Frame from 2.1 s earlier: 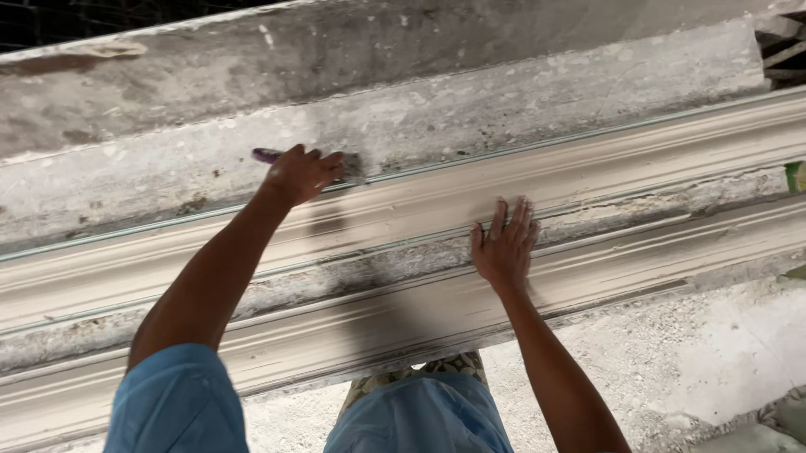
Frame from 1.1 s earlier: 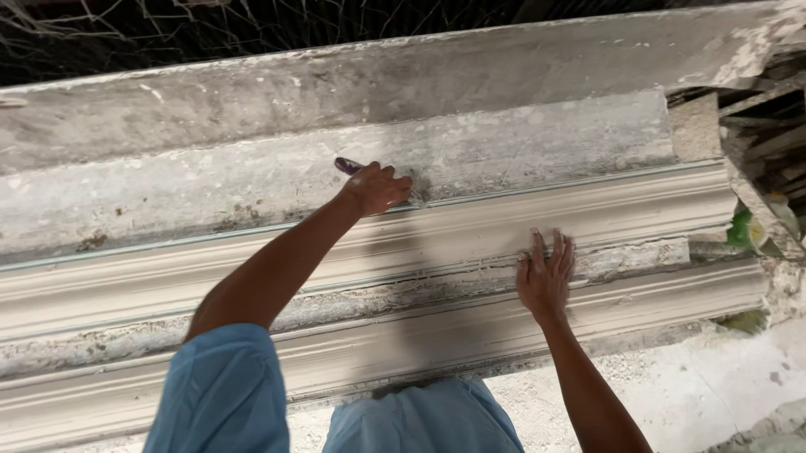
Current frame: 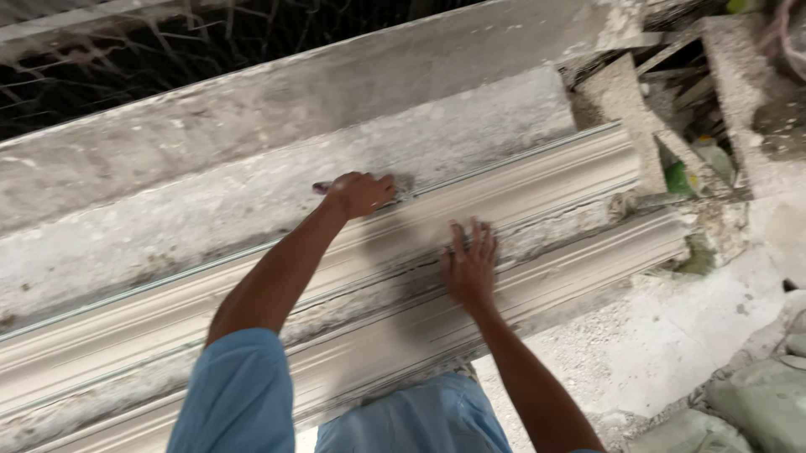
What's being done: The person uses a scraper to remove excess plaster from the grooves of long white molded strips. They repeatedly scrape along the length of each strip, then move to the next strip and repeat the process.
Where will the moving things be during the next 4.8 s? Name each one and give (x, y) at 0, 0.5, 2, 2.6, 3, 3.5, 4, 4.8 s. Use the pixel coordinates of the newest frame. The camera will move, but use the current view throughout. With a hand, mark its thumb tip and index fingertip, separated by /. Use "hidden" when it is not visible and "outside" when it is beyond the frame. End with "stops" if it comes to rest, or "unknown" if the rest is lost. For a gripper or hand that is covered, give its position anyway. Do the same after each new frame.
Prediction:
metal scraper with dark purple handle: (364, 191) (327, 194) (454, 159) (472, 156) (503, 145) (536, 136) (527, 157) (330, 436)
left hand: (374, 202)/(386, 193) (349, 209)/(366, 194) (466, 171)/(474, 165) (493, 163)/(485, 158) (517, 154)/(513, 152) (562, 138)/(579, 124) (557, 157)/(552, 142) (343, 443)/(321, 424)
right hand: (447, 249)/(456, 220) (568, 208)/(578, 182) (568, 214)/(584, 186) (564, 218)/(583, 187) (559, 222)/(578, 189) (556, 222)/(573, 191) (558, 213)/(574, 186) (384, 331)/(373, 320)

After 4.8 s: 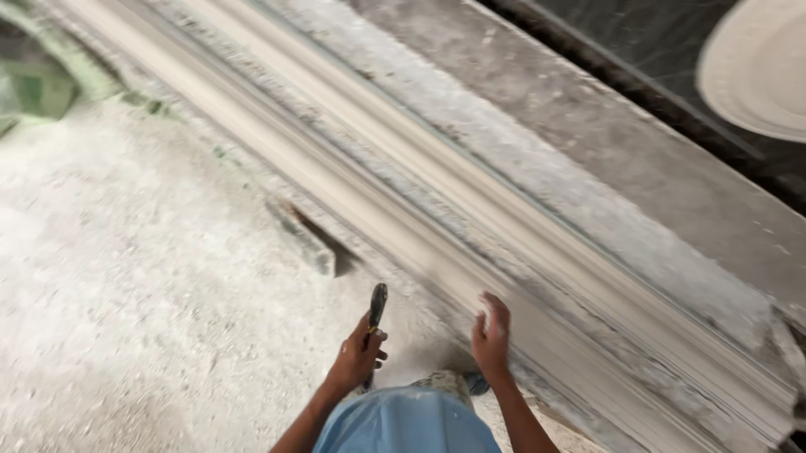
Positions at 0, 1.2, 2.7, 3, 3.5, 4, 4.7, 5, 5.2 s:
metal scraper with dark purple handle: (374, 322) (164, 148) (161, 11) (156, 3) outside (151, 21) (205, 56) (214, 61) (191, 47)
left hand: (379, 335)/(375, 311) (173, 159)/(158, 143) (192, 33)/(166, 17) (182, 17)/(175, 15) (131, 1)/(137, 5) (131, 23)/(139, 25) (190, 60)/(203, 58) (195, 63)/(207, 67) (171, 48)/(191, 52)
right hand: (479, 312)/(482, 298) (284, 106)/(294, 88) (296, 99)/(324, 80) (292, 95)/(321, 78) (298, 92)/(320, 74) (287, 135)/(290, 149) (263, 133)/(301, 142) stops

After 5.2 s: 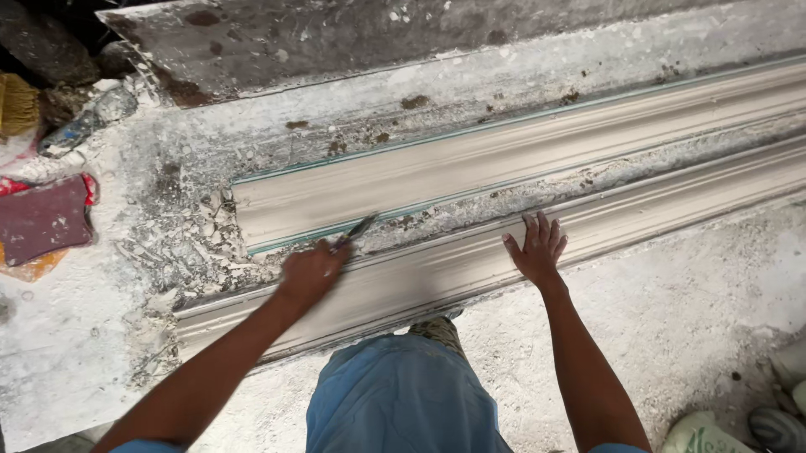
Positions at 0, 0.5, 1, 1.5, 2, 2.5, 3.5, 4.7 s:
metal scraper with dark purple handle: (345, 239) (386, 223) (411, 216) (488, 191) (494, 189) (515, 184) (587, 166) (551, 187)
left hand: (337, 261)/(350, 243) (382, 244)/(385, 234) (405, 237)/(413, 223) (486, 215)/(490, 202) (490, 204)/(494, 190) (510, 198)/(517, 184) (585, 184)/(587, 173) (529, 206)/(557, 191)
right hand: (499, 232)/(524, 206) (496, 232)/(522, 206) (491, 232)/(516, 206) (505, 240)/(519, 210) (577, 204)/(598, 177) (580, 206)/(598, 179) (580, 209)/(600, 184) (666, 182)/(667, 165)

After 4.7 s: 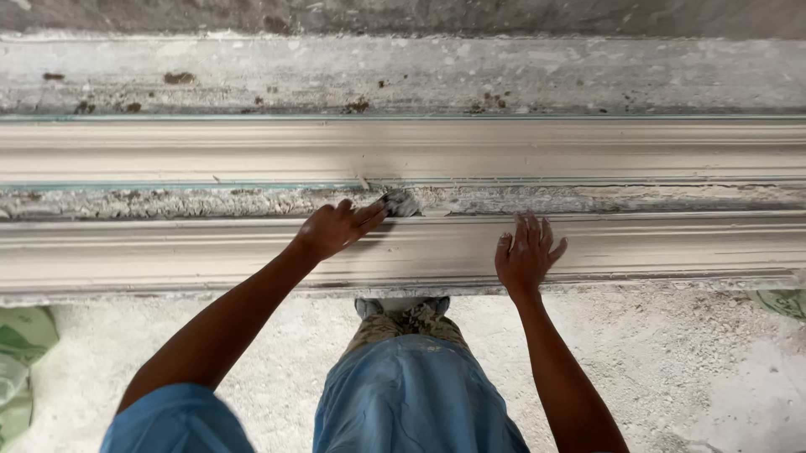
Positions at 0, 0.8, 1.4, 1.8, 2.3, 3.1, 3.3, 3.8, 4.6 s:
metal scraper with dark purple handle: (378, 206) (359, 195) (392, 199) (477, 196) (513, 194) (492, 200) (508, 202) (534, 202) (610, 203)
left hand: (347, 220)/(383, 212) (359, 212)/(372, 202) (382, 216)/(392, 204) (472, 217)/(480, 206) (506, 211)/(512, 202) (483, 220)/(491, 209) (500, 219)/(511, 209) (520, 220)/(527, 212) (596, 219)/(599, 214)
right hand: (505, 231)/(516, 213) (512, 233)/(521, 212) (510, 237)/(520, 218) (506, 236)/(517, 220) (482, 244)/(505, 218) (622, 211)/(640, 189) (622, 213)/(641, 192) (623, 218)/(641, 198) (623, 221)/(646, 203)

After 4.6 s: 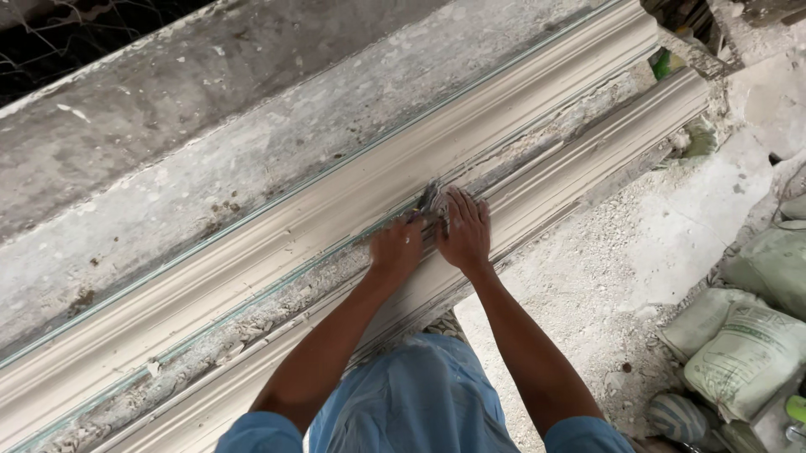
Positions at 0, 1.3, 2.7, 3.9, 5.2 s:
metal scraper with dark purple handle: (419, 210) (392, 218) (417, 213) (439, 184) (456, 175)
left hand: (414, 234)/(418, 223) (378, 249)/(389, 226) (406, 238)/(419, 215) (442, 202)/(446, 194) (450, 191)/(456, 183)
right hand: (439, 219)/(449, 192) (448, 246)/(455, 225) (448, 232)/(472, 206) (455, 237)/(481, 208) (538, 148)/(540, 121)

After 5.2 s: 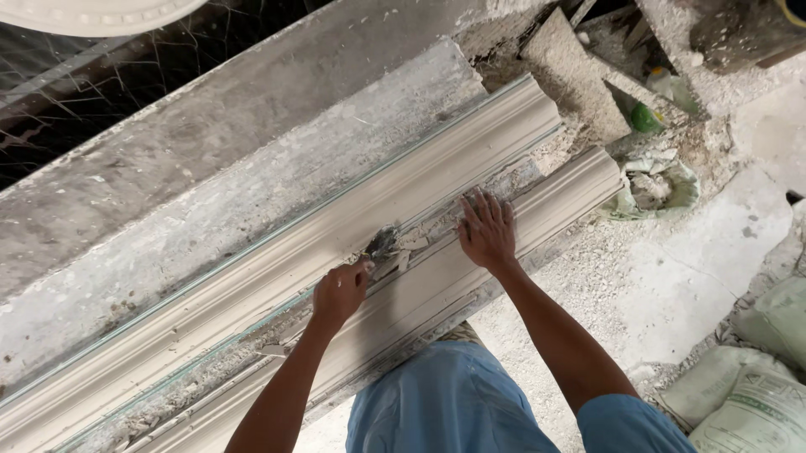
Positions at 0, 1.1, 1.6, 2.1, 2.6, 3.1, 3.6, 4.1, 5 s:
metal scraper with dark purple handle: (369, 255) (407, 236) (394, 267) (372, 262) (350, 277) (378, 261) (446, 221) (502, 182) (516, 177)
left hand: (363, 272)/(370, 263) (405, 255)/(412, 235) (391, 278)/(397, 268) (369, 280)/(372, 260) (354, 294)/(360, 282) (377, 284)/(382, 269) (445, 240)/(448, 231) (500, 201)/(499, 193) (518, 196)/(517, 189)
right hand: (460, 223)/(463, 195) (465, 224)/(472, 198) (505, 198)/(507, 175) (544, 169)/(550, 148) (545, 168)/(555, 140) (540, 171)/(555, 141) stops

